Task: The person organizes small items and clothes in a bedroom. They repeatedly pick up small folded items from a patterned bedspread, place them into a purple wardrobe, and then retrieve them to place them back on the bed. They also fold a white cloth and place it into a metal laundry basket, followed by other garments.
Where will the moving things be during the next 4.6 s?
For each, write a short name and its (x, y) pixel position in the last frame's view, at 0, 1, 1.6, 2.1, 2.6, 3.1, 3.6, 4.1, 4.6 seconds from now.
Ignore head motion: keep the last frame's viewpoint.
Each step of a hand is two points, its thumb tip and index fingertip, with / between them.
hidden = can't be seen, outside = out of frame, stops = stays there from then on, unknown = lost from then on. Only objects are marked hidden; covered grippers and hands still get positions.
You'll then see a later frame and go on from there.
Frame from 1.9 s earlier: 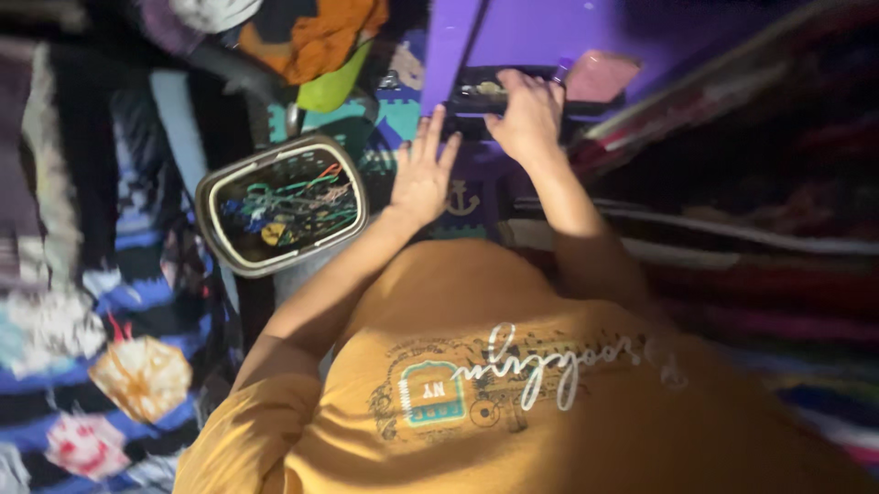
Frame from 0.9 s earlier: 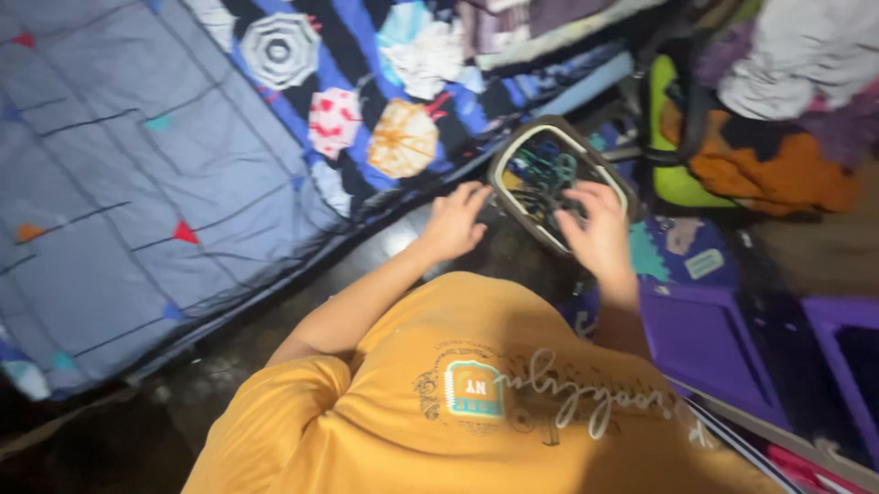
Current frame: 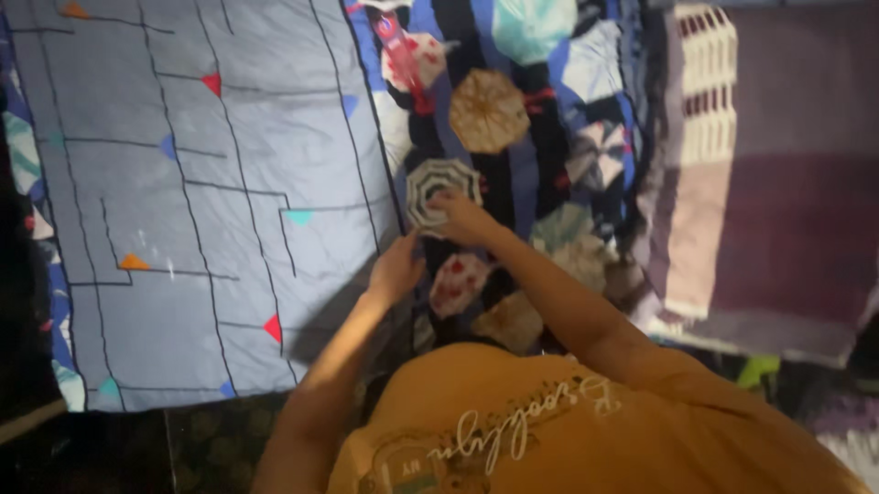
pink spray bottle with red trigger: (398, 52) (429, 19) (498, 164) (566, 411) outside outside outside outside outside
small dark item: hidden hidden hidden (539, 407) outside outside outside hidden hidden
left hand: (421, 260)/(416, 229) (431, 126)/(443, 105) (475, 213)/(479, 188) (517, 396)/(531, 378) outside outside outside outside outside
right hand: (436, 229)/(428, 206) (585, 139)/(588, 120) (467, 263)/(471, 261) (527, 397)/(537, 395) outside outside outside outside outside

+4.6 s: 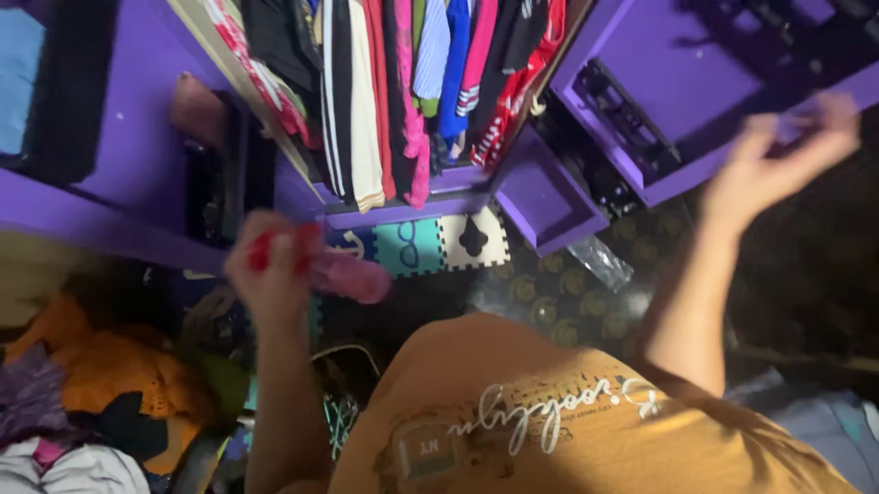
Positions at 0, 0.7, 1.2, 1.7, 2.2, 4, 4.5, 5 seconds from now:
pink spray bottle with red trigger: (324, 266) (496, 204) (516, 14) outside outside outside hidden hidden
left hand: (297, 232)/(299, 233) (496, 218)/(479, 175) (531, 93)/(506, 19) outside outside outside outside (11, 161)/outside
right hand: (743, 130)/(786, 113) (498, 237)/(486, 187) (510, 84)/(532, 4) outside outside outside outside (823, 108)/(834, 94)

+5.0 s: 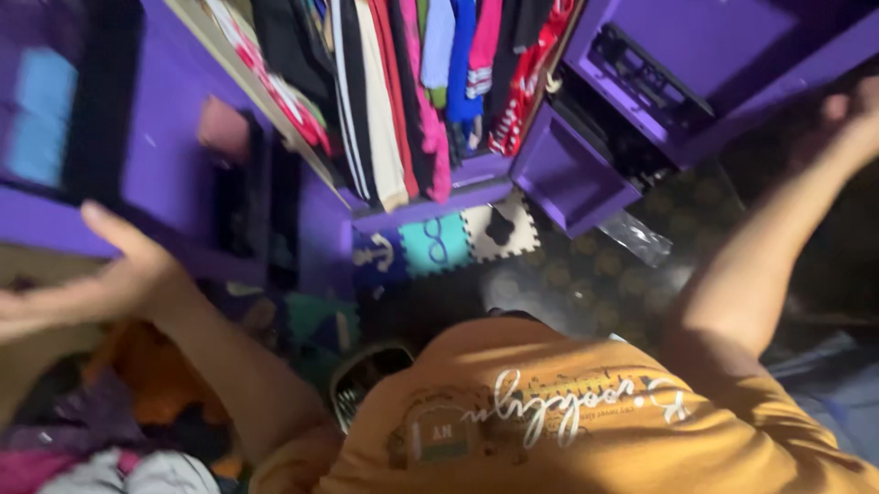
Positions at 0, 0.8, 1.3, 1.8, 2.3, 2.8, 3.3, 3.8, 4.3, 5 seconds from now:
white garment: (137, 478) (137, 478) (137, 478) (137, 478) (137, 478) (137, 478) outside outside (344, 483) (304, 445)
left hand: (82, 217)/outside (139, 232)/(80, 242) (167, 240)/(113, 242) (208, 263)/(145, 271) (408, 460)/outside outside (449, 465)/outside (386, 423)/(391, 458) (347, 484)/outside (381, 419)/(368, 427)
right hand: (874, 65)/outside (806, 53)/(857, 33) (776, 74)/(781, 71) (742, 99)/(772, 105) (400, 263)/(387, 253) (276, 482)/(265, 487) outside outside outside (293, 422)/(260, 450)

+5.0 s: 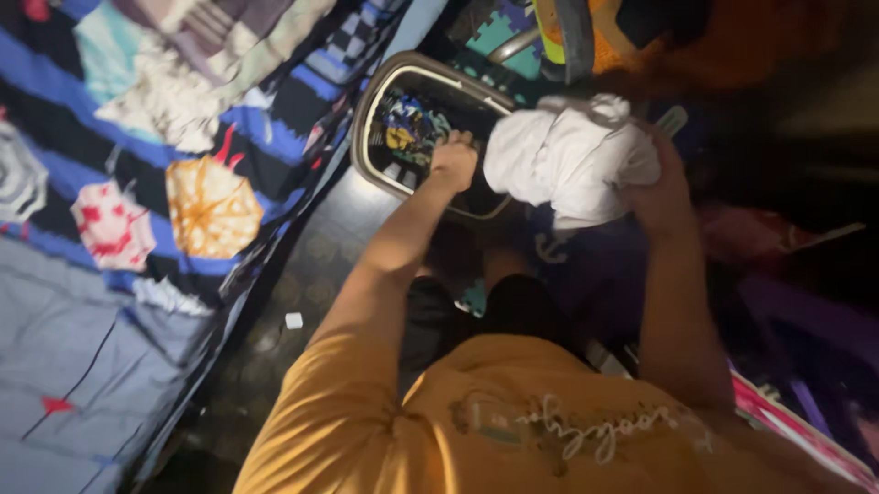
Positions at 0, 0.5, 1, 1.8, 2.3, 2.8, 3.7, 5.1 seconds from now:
white garment: (570, 161) (564, 132) (529, 111) (424, 129) (424, 129) (424, 129) (424, 129) hidden
pink and purple patterned garment: outside outside outside outside outside (716, 46) (519, 262) (441, 117)
left hand: (471, 172)/(477, 150) (486, 143)/(478, 133) (477, 187)/(469, 177) (479, 194)/(478, 165) (512, 157)/(504, 122) (521, 109)/(517, 87) (486, 224)/(489, 223) (445, 163)/(440, 145)
right hand: (606, 186)/(624, 130) (598, 161)/(616, 123) (571, 131)/(579, 90) (591, 42)/(601, 21) outside (512, 249)/(497, 205) (532, 230)/(532, 206) (437, 169)/(443, 147)

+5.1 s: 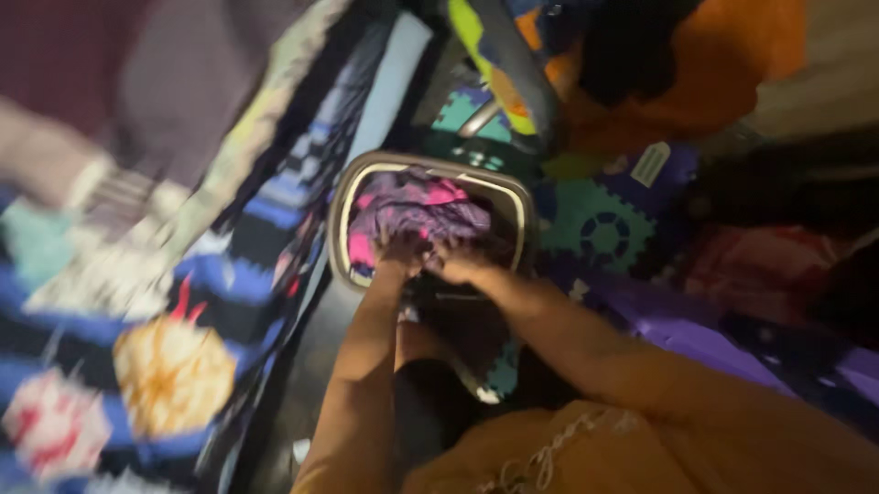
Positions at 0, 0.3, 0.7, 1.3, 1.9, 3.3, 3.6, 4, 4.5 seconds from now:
pink and purple patterned garment: (416, 220) (424, 217) (393, 222) (393, 222) (393, 222) (393, 222) (393, 222) (393, 222) hidden
blue speckled garment: (560, 25) (560, 25) (560, 25) (701, 71) (514, 242) (469, 224) (474, 227) (474, 227) hidden
gray-blue garment with red trim: hidden hidden hidden hidden hidden hidden outside outside (400, 32)
left hand: (432, 259)/(423, 240) (430, 255)/(419, 240) (440, 279)/(422, 251) (562, 231)/(490, 133) (469, 248)/(460, 224) (443, 247)/(429, 219) (406, 287)/(371, 252) (444, 272)/(405, 244) (273, 195)/(357, 122)
right hand: (424, 267)/(427, 241) (475, 233)/(464, 232) outside (795, 110)/(839, 18) (597, 274)/(586, 225) (539, 104)/(513, 96) outside outside (808, 246)/outside

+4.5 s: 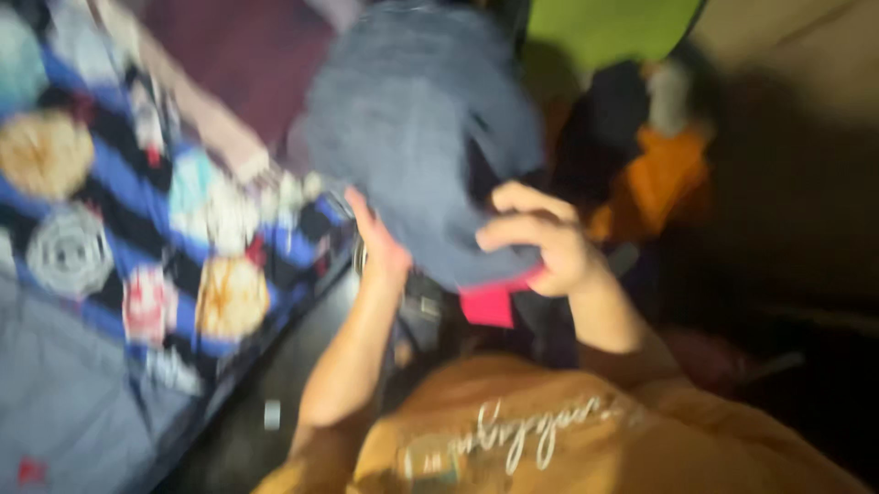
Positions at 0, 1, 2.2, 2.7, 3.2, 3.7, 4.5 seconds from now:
gray-blue garment with red trim: (429, 151) (424, 240) (405, 230) stops
black garment: (604, 130) hidden (571, 162) (478, 266) (453, 235) (446, 242) (464, 233)
left hand: (357, 196)/(402, 174) (412, 264)/(408, 237) (448, 233)/(454, 224) (447, 274)/(443, 248) (443, 286)/(439, 251) (442, 266)/(438, 250) (484, 262)/(485, 241)
right hand: (506, 239)/(506, 215) (446, 280)/(448, 262) (580, 178)/(581, 175) (516, 267)/(514, 265) (477, 305)/(483, 274) (449, 277)/(463, 260) (578, 194)/(569, 192)

